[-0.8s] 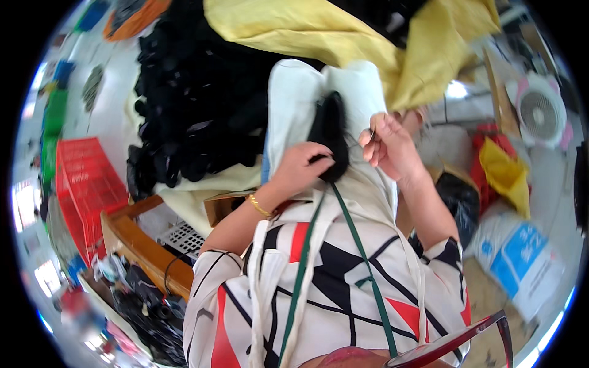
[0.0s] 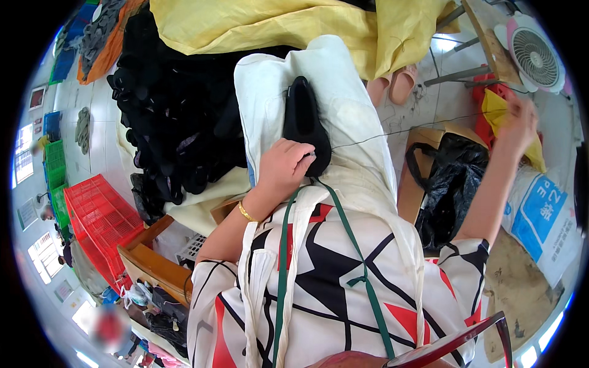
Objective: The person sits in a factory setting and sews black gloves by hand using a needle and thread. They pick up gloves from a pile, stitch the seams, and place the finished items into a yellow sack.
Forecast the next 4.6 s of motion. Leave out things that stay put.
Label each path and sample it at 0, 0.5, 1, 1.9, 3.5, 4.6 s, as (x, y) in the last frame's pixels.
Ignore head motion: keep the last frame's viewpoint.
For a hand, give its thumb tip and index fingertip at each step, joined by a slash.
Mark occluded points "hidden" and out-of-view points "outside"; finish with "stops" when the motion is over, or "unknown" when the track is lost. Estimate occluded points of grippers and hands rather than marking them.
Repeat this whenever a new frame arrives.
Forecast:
sewing needle with black thread: (509, 103) (314, 145) (312, 148) (305, 150) (299, 150) (325, 143)
left hand: (311, 157)/(311, 150) (305, 168)/(308, 159) (306, 168)/(308, 158) (308, 171)/(309, 160) (309, 169)/(311, 160) (306, 158)/(306, 150)
right hand: (525, 102)/(523, 101) (327, 147)/(321, 143) (326, 149)/(320, 146) (314, 147)/(317, 141) (305, 143)/(303, 136) (332, 139)/(328, 134)

